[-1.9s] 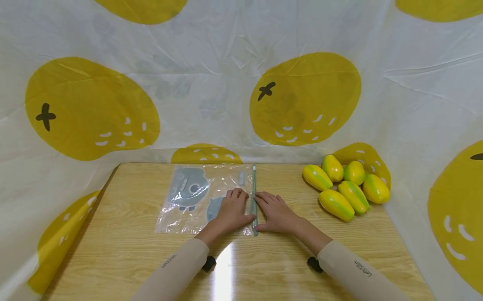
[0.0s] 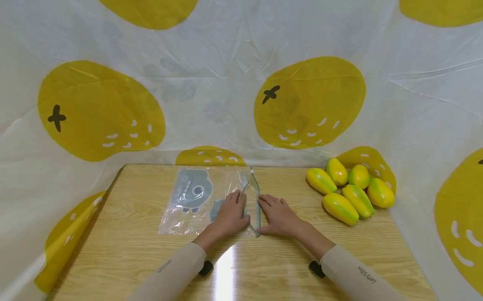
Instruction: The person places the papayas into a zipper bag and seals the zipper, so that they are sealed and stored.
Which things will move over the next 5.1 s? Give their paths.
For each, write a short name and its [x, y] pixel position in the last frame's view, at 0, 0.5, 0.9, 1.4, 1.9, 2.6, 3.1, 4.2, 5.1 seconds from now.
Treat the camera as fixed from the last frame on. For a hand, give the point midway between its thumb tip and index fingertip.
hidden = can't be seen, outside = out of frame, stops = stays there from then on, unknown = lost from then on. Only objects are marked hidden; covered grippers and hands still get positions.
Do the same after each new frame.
left hand: [252, 205] [254, 205] [255, 206] [254, 208] [261, 210] stops
right hand: [262, 215] [262, 210] [265, 199] stops

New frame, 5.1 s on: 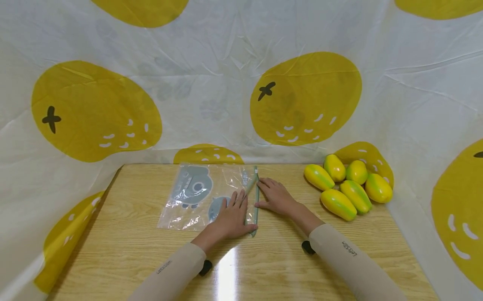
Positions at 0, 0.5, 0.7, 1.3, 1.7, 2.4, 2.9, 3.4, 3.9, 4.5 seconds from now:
left hand: [257, 211] [253, 210] [252, 210] [249, 209] stops

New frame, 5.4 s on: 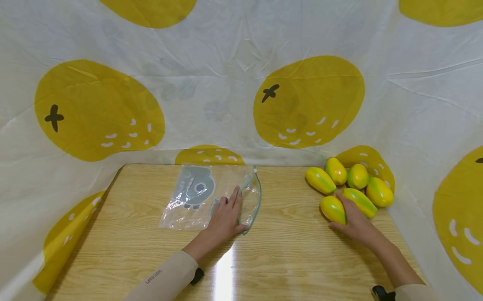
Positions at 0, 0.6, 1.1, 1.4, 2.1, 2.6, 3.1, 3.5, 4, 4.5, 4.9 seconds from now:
yellow-green papaya: [337, 212] [330, 207] [313, 197] [301, 193] [272, 187] [262, 187] [254, 191] [245, 190] [237, 184] [233, 181] [233, 183]
right hand: [339, 209] [334, 206] [317, 195] [305, 191] [281, 185] [270, 188] [261, 192] [261, 190] [253, 189] stops

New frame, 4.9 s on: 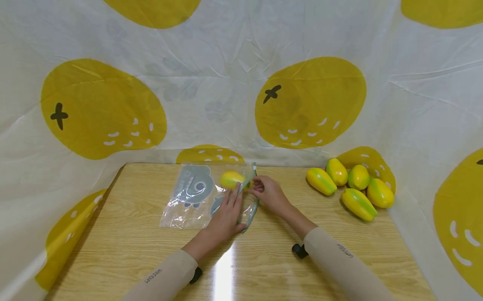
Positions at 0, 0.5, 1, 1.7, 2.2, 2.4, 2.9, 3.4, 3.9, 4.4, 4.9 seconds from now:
right hand: [256, 187] [286, 187] [331, 188] [367, 202] [367, 206] [367, 206] [367, 205] [367, 204] [360, 203] stops

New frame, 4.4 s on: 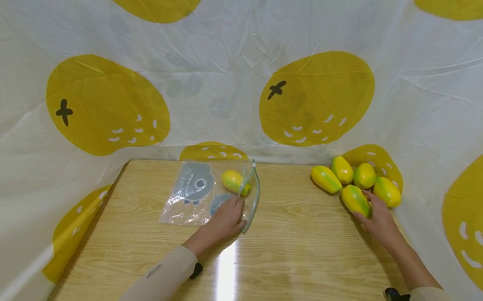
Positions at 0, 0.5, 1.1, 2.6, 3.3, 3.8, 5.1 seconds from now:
yellow-green papaya: [356, 202] [356, 201] [350, 200] [279, 188] [263, 187] [256, 189] [240, 181]
right hand: [365, 201] [365, 201] [359, 200] [288, 189] [272, 188] [266, 190] [263, 187]

